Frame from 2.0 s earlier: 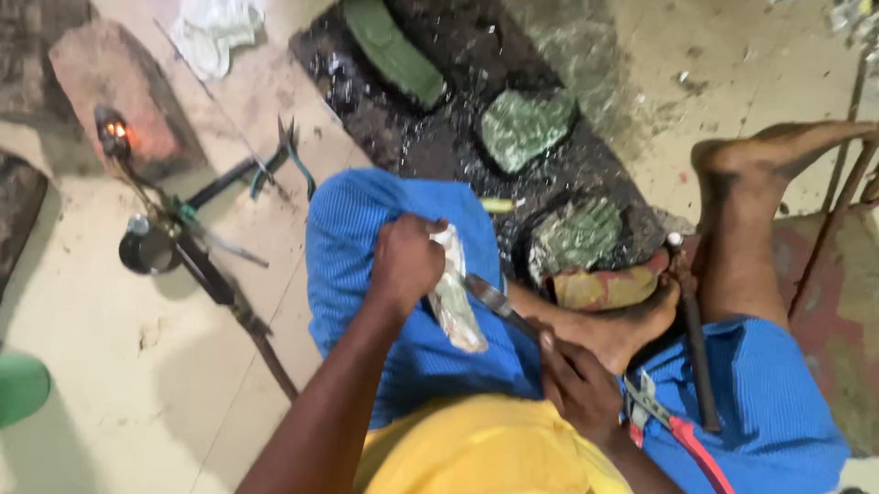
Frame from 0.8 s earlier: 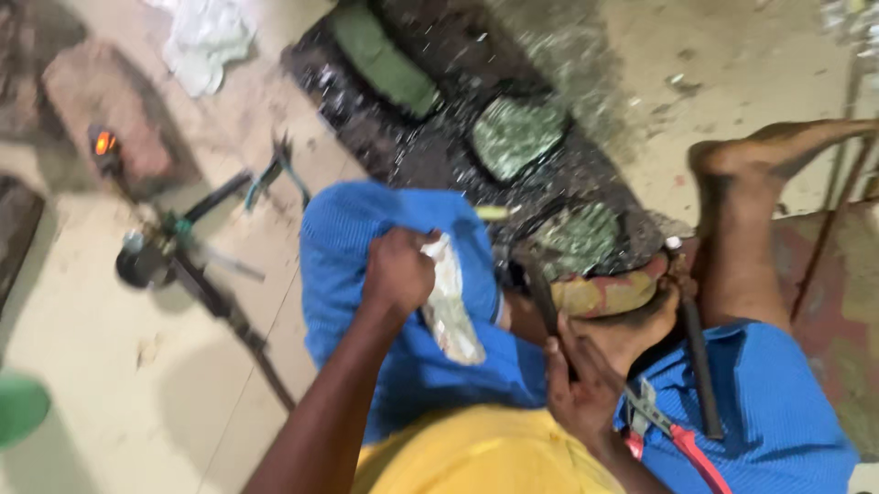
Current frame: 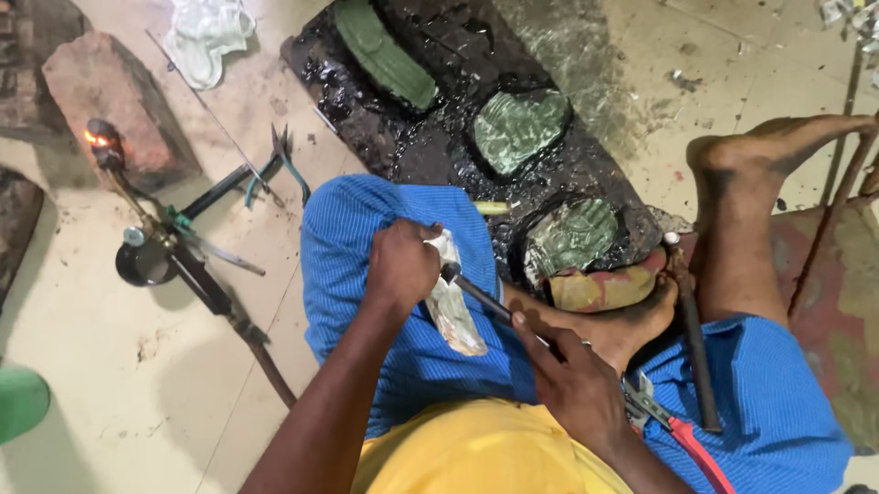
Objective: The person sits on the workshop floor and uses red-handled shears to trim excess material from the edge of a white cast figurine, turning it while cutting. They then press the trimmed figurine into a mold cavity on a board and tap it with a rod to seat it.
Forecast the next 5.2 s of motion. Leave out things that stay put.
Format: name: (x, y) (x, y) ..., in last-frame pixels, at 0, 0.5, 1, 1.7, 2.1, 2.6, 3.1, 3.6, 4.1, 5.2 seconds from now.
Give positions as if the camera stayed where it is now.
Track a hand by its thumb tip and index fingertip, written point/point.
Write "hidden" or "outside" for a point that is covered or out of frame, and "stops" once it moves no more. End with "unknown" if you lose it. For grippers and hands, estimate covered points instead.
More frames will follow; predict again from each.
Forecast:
white hand-shaped cast figurine: (450, 298) (450, 296) (450, 296) (450, 298) (628, 335) (638, 345) (648, 332) (613, 297) (589, 241) (597, 243)
slim black-handled hammer: (522, 322) (520, 323) (524, 325) (580, 416) (586, 420) (595, 425) (603, 431) stops
left hand: (426, 244)/(435, 231) (427, 243)/(434, 227) (425, 242)/(436, 228) (421, 249)/(446, 221) (575, 366)/(614, 364) (597, 405)/(607, 320) (596, 407)/(604, 323) (557, 347)/(557, 278) (553, 249)/(556, 218) (568, 268)/(561, 231)
right hand: (540, 367)/(522, 321) (536, 362)/(521, 318) (539, 358)/(523, 315) (605, 438)/(592, 411) (658, 384)/(600, 364) (690, 383)/(648, 346) (694, 385)/(653, 350) (652, 356)/(634, 326) (626, 368)/(610, 346) (614, 329)/(615, 306)

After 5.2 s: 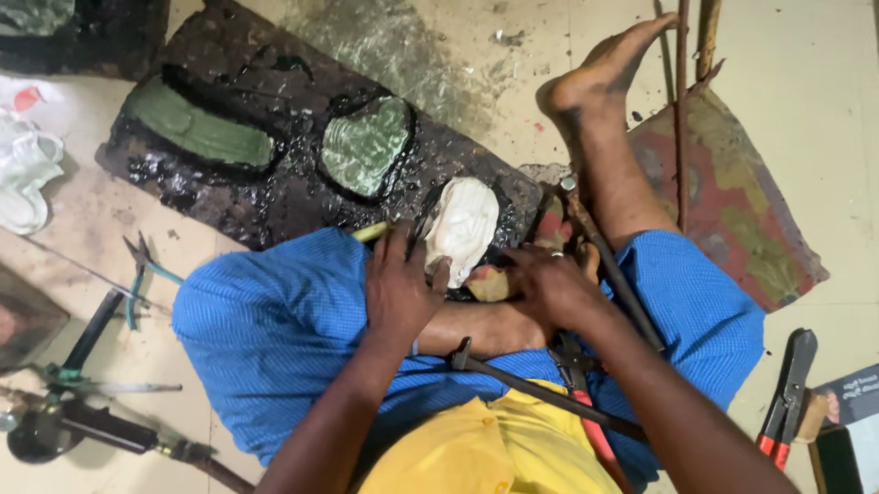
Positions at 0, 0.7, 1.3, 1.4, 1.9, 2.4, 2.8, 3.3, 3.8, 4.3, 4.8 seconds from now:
white hand-shaped cast figurine: (461, 231) (457, 230) (437, 215) (436, 213) (414, 192) (447, 211) (446, 208) (447, 216) (454, 210) (448, 213) (440, 211)
small wooden-handled hammer: (610, 263) (610, 263) (610, 263) (610, 263) (602, 244) (594, 224) (562, 173) (539, 203) (540, 178) (553, 205) (539, 215)
left hand: (445, 265)/(425, 233) (452, 258)/(421, 210) (419, 249)/(405, 221) (414, 247)/(402, 221) (431, 252)/(437, 218) (499, 243)/(493, 222) (491, 231)/(494, 208) (488, 248)/(489, 241) (490, 251)/(489, 256) (495, 229)/(497, 229) (503, 220)/(503, 215)
right hand: (514, 301)/(506, 279) (508, 297)/(487, 264) (454, 237)/(466, 182) (452, 233)/(464, 183) (467, 225)/(465, 169) (550, 210)/(561, 193) (511, 181)/(515, 157) (498, 200)/(476, 174) (491, 203)/(469, 170) (503, 219)/(486, 194) (498, 228)/(475, 195)

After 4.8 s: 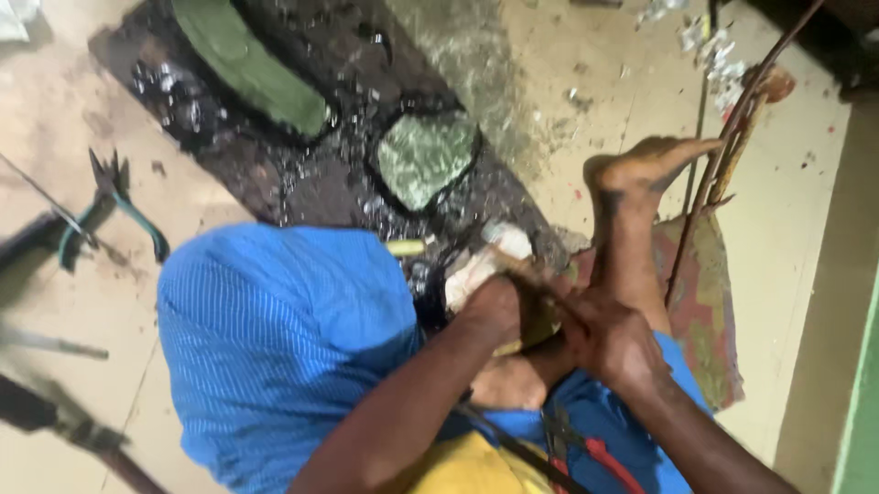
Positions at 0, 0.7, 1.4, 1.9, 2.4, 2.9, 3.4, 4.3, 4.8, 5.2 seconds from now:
white hand-shaped cast figurine: (482, 263) (482, 269) (484, 269) (485, 269) (484, 267) (482, 268) (479, 273) (506, 267) (510, 287) (507, 281)
small wooden-handled hammer: (560, 292) (574, 278) (565, 277) (568, 280) (566, 279) (564, 283) (562, 286) (640, 300) (614, 303) (622, 262)
left hand: (548, 300)/(542, 290) (529, 310)/(530, 295) (525, 315)/(515, 315) (529, 319)/(522, 315) (531, 313)/(525, 311) (529, 295)/(521, 294) (527, 315)/(522, 312) (533, 319)/(543, 285) (511, 298)/(489, 241) (507, 296)/(475, 242)
right hand: (558, 318)/(550, 279) (565, 289)/(562, 258) (569, 284)/(565, 248) (571, 287)/(565, 248) (569, 282)/(565, 248) (565, 288)/(563, 260) (565, 295)/(561, 267) (631, 311)/(631, 275) (596, 304)/(562, 248) (598, 288)/(549, 234)

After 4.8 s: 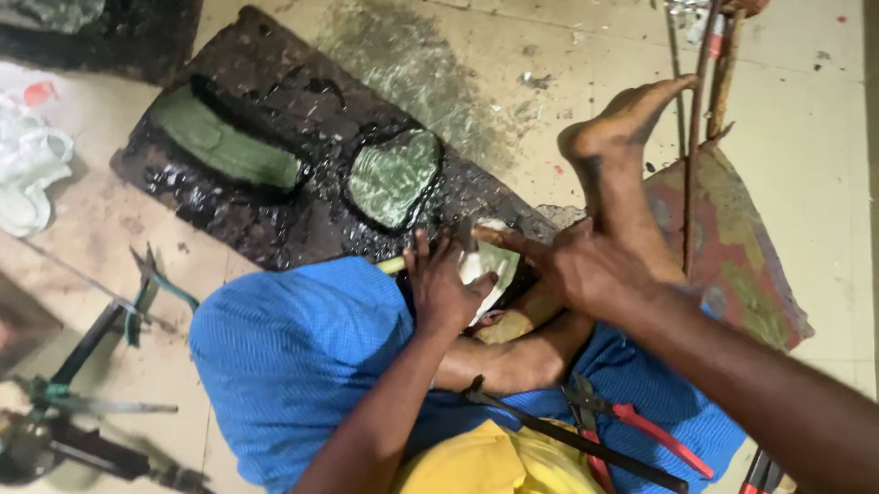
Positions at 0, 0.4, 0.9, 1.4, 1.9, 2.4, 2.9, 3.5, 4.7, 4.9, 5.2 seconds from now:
white hand-shaped cast figurine: (489, 269) (487, 264) (487, 265) (492, 269) (499, 279) (493, 281) (572, 255) (681, 283) (686, 309) (684, 318) (676, 320)
small wooden-handled hammer: (556, 258) (548, 218) (549, 222) (685, 262) (756, 321) (764, 327) stops
left hand: (492, 279)/(459, 231) (489, 278)/(448, 236) (490, 279)/(432, 228) (497, 282)/(446, 228) (467, 283)/(466, 265) (456, 308)/(448, 286) (504, 306)/(506, 282) (570, 337)/(573, 316) (601, 429)/(615, 395) (597, 434)/(609, 403) (587, 425)/(603, 400)
right hand: (552, 263)/(508, 220) (547, 248)/(490, 211) (539, 248)/(485, 214) (665, 264)/(659, 231) (728, 295)/(743, 280) (522, 291)/(527, 274) (607, 295)/(618, 277) (747, 344)/(773, 322) (707, 332)/(716, 294) (702, 339)/(710, 298) (692, 339)/(702, 302)

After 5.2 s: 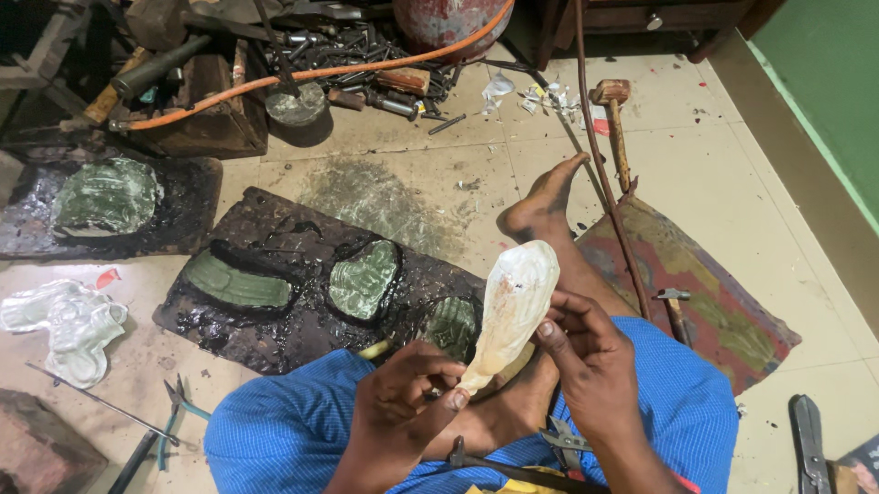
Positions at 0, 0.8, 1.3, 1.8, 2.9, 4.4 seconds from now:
white hand-shaped cast figurine: (514, 310) (501, 321) (496, 330) (498, 327) (466, 398) (429, 383)
small red-handled shears: (573, 446) (573, 446) (573, 446) (573, 446) (573, 446) outside
left hand: (462, 401)/(463, 376) (447, 384)/(442, 367) (444, 384)/(439, 369) (443, 391)/(438, 374) (426, 361)/(475, 345) (389, 346)/(448, 338)
right hand: (542, 326)/(545, 297) (543, 347)/(548, 324) (540, 359)/(546, 340) (541, 357)/(548, 332) (494, 394)/(474, 407) outside/(685, 475)

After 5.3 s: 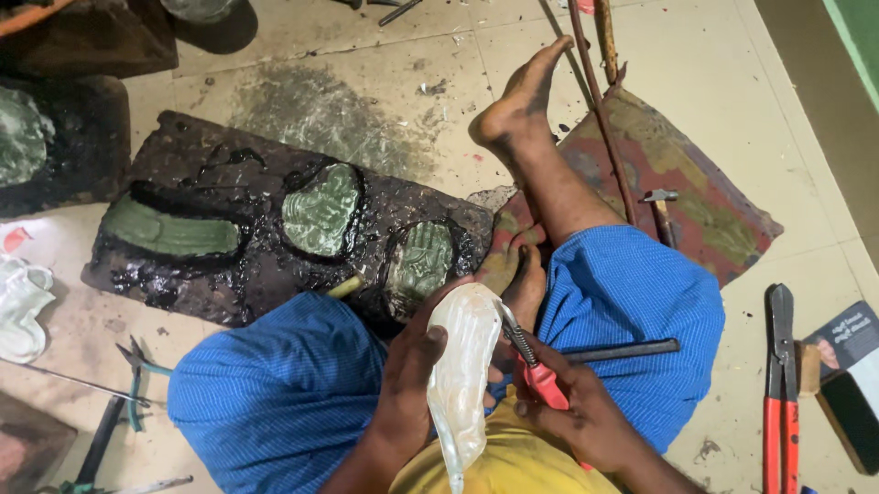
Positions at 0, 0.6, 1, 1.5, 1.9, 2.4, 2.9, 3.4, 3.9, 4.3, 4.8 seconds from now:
white hand-shaped cast figurine: (461, 373) (449, 377) (445, 383) (498, 377) (485, 380) (474, 380) (467, 388) (458, 401) (469, 410) (467, 420) (424, 327)
small red-handled shears: (541, 376) (568, 376) (573, 372) (609, 386) (635, 364) (632, 367) (643, 369) (630, 376) (628, 385) (636, 390) (662, 390)
left hand: (433, 327)/(465, 286) (424, 325)/(462, 297) (413, 327)/(455, 294) (481, 317)/(533, 355) (480, 312)/(524, 361) (474, 309)/(518, 362) (475, 326)/(516, 384) (470, 341)/(506, 410) (489, 340)/(528, 408) (470, 350)/(520, 410) (385, 277)/(433, 254)
right hand: (523, 413)/(511, 339) (534, 422)/(509, 340) (537, 419)/(512, 344) (567, 432)/(554, 383) (574, 428)/(555, 364) (572, 427)/(554, 361) (576, 426)/(556, 360) (580, 437)/(560, 366) (583, 447)/(559, 377) (593, 455)/(572, 379) (615, 446)/(648, 381)

